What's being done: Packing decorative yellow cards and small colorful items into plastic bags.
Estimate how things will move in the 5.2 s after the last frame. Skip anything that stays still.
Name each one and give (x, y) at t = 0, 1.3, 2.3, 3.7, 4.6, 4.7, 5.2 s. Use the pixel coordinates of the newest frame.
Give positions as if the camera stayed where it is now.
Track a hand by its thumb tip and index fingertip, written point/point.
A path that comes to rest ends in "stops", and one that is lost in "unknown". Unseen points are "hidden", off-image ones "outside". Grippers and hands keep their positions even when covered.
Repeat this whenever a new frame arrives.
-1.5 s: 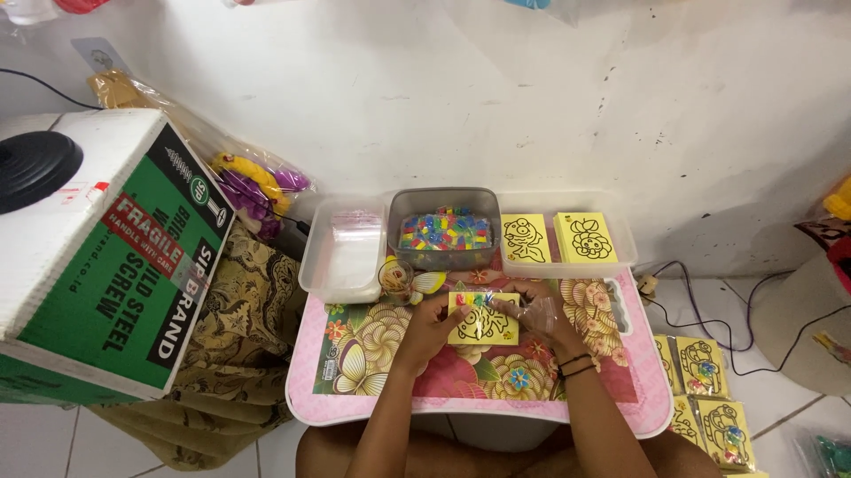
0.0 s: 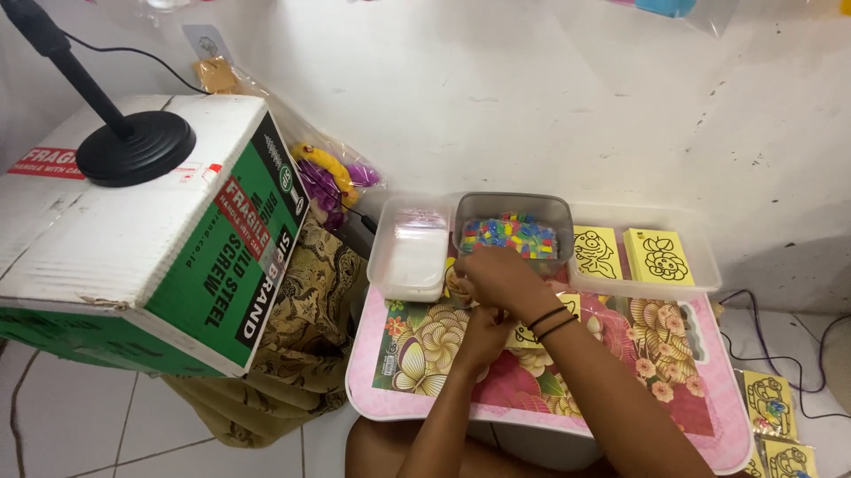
left hand: (517, 314)/(515, 329) (532, 312)/(535, 308) (523, 306)/(527, 303) (532, 321)/(526, 303) (534, 320)/(530, 304) stops
right hand: (461, 284)/(466, 280) (677, 319)/(672, 316) (573, 326)/(569, 321) (597, 324)/(575, 319) (577, 344)/(559, 325) (575, 342)/(560, 325) (586, 326)/(611, 298)

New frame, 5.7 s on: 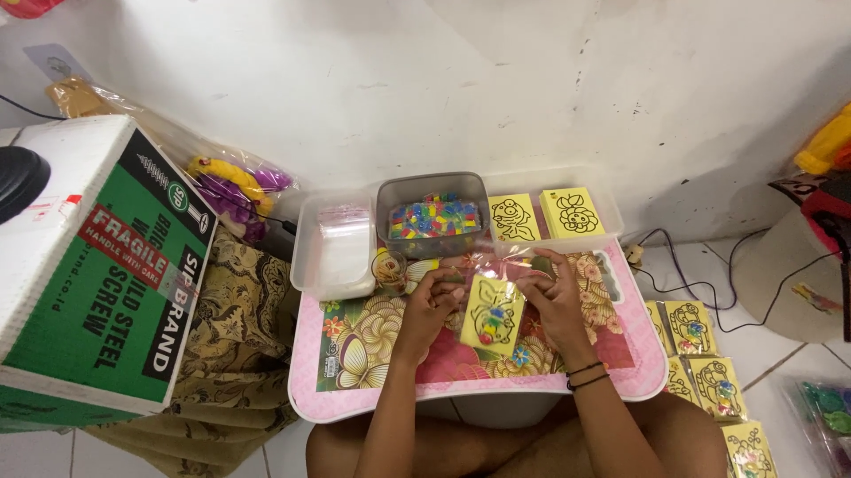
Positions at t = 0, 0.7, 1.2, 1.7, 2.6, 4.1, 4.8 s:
left hand: (459, 290)/(458, 271) (456, 290)/(460, 282) (456, 290)/(460, 279) (458, 291)/(457, 278) (480, 321)/(483, 301) (480, 309)/(474, 284) (481, 310)/(475, 284)
right hand: (517, 282)/(537, 248) (504, 298)/(505, 277) (504, 297)/(504, 281) (507, 297)/(509, 278) (514, 287)/(520, 273) (487, 305)/(489, 279) (507, 294)/(514, 275)

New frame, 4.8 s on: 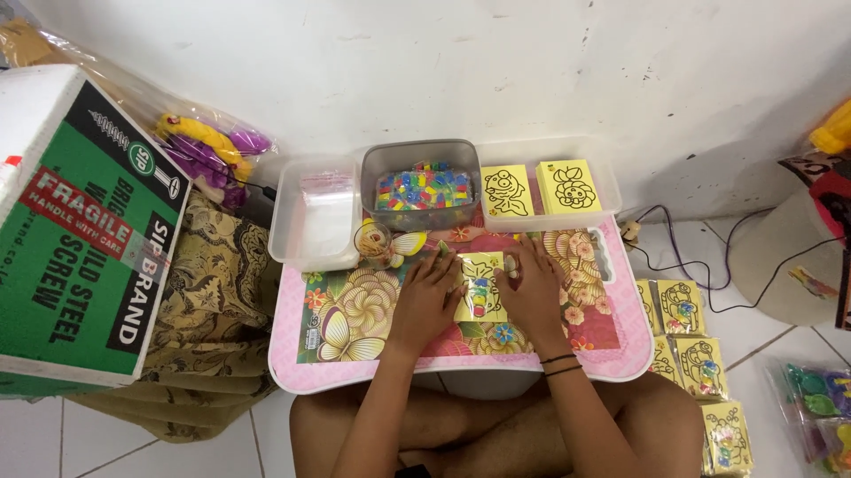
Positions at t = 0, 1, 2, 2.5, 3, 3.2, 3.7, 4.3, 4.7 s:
bagged yellow card with colorful pieces: (481, 287) (619, 313) outside outside outside outside outside stops
left hand: (467, 288)/(463, 261) (448, 281)/(458, 269) stops
right hand: (495, 273)/(503, 252) (598, 276)/(592, 264) outside outside outside/(748, 476) outside/(735, 477) outside/(743, 472) outside/(683, 477) (749, 419)/(756, 389)

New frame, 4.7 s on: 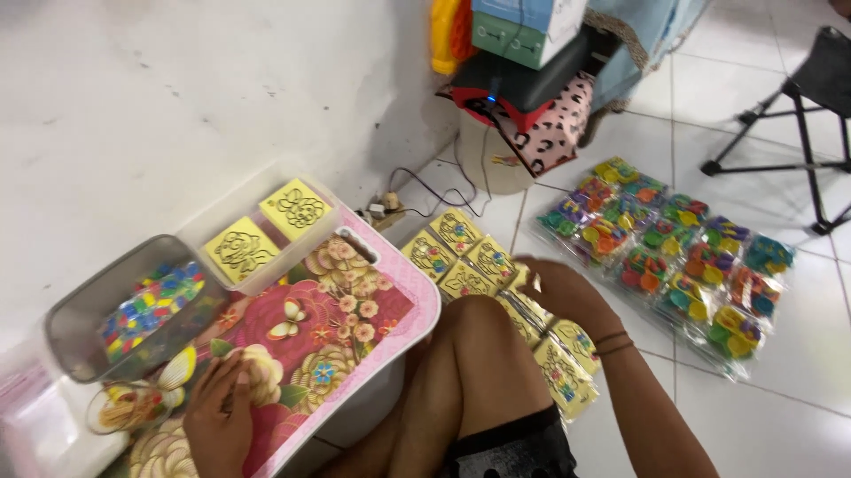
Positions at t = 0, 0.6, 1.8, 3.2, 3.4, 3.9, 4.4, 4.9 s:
clear plastic bag: hidden hidden outside (51, 355) (208, 354) (237, 362) stops
left hand: (241, 377)/(245, 362) (213, 381)/(218, 365) (61, 426)/(93, 422) (92, 372)/(95, 363) (220, 373)/(217, 368) (238, 399)/(231, 384) (220, 397)/(187, 377) (235, 399)/(207, 375)
right hand: (515, 287)/(509, 263) (252, 345)/(237, 339) (234, 338)/(267, 336) (232, 322)/(259, 343) (242, 306)/(239, 345) (247, 314)/(247, 322) (248, 327)/(250, 328) (244, 332)/(240, 324)

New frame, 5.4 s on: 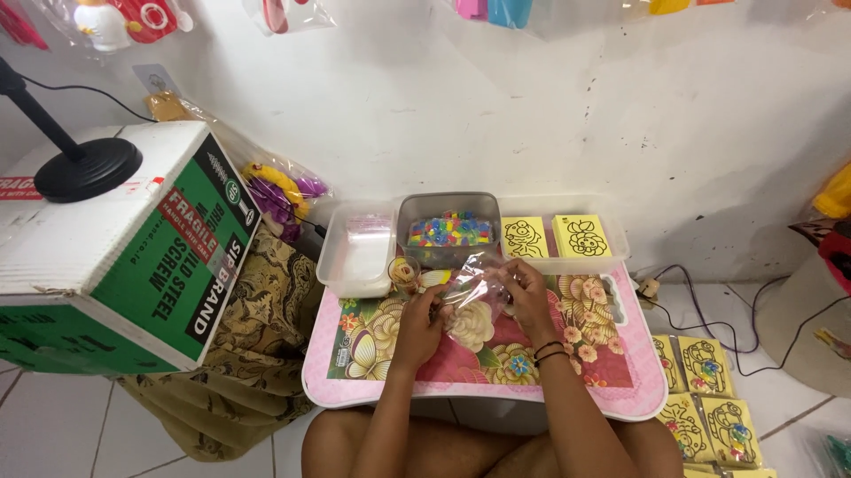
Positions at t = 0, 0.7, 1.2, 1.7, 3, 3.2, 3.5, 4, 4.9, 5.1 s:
yellow card with fish drawing: (524, 238) (524, 238) (524, 238) (524, 238) (524, 238) (524, 238) (524, 238) (527, 231) (562, 266) (551, 279)
left hand: (449, 308)/(449, 289) (441, 303)/(455, 290) (443, 292)/(452, 295) (442, 287)/(445, 297) stops
right hand: (500, 267)/(499, 272) (494, 270)/(491, 287) (517, 273)/(517, 283) (515, 270)/(502, 271) (543, 258)/(534, 256) (573, 241)/(570, 232) (558, 244)/(576, 221) (529, 245)/(561, 244) (576, 272)/(579, 261) (559, 296)/(573, 270)

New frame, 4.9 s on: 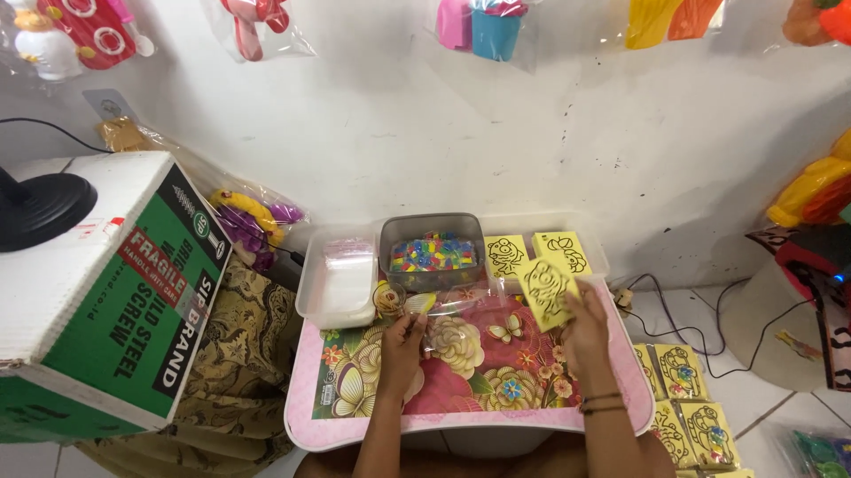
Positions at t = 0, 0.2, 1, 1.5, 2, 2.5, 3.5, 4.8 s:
clear plastic bag: (463, 309) (464, 312) (463, 324) (466, 324) (477, 335) (485, 335) (481, 336) (474, 341)
yellow card with fish drawing: (548, 291) (539, 304) (532, 321) (529, 326) (522, 334) (504, 333) (476, 336) (459, 341)
left hand: (424, 315)/(434, 329) (424, 316)/(433, 327) (427, 322)/(436, 326) (431, 324)/(441, 328) (441, 328)/(451, 336) (452, 335)/(458, 339) (448, 332)/(454, 341) (450, 327)/(452, 339)
right hand: (562, 297)/(565, 286) (547, 322)/(559, 294) (554, 325)/(580, 300) (552, 325)/(570, 301) (527, 324)/(558, 300) (533, 323)/(548, 302) (508, 338)/(527, 299) (517, 346)/(517, 302)

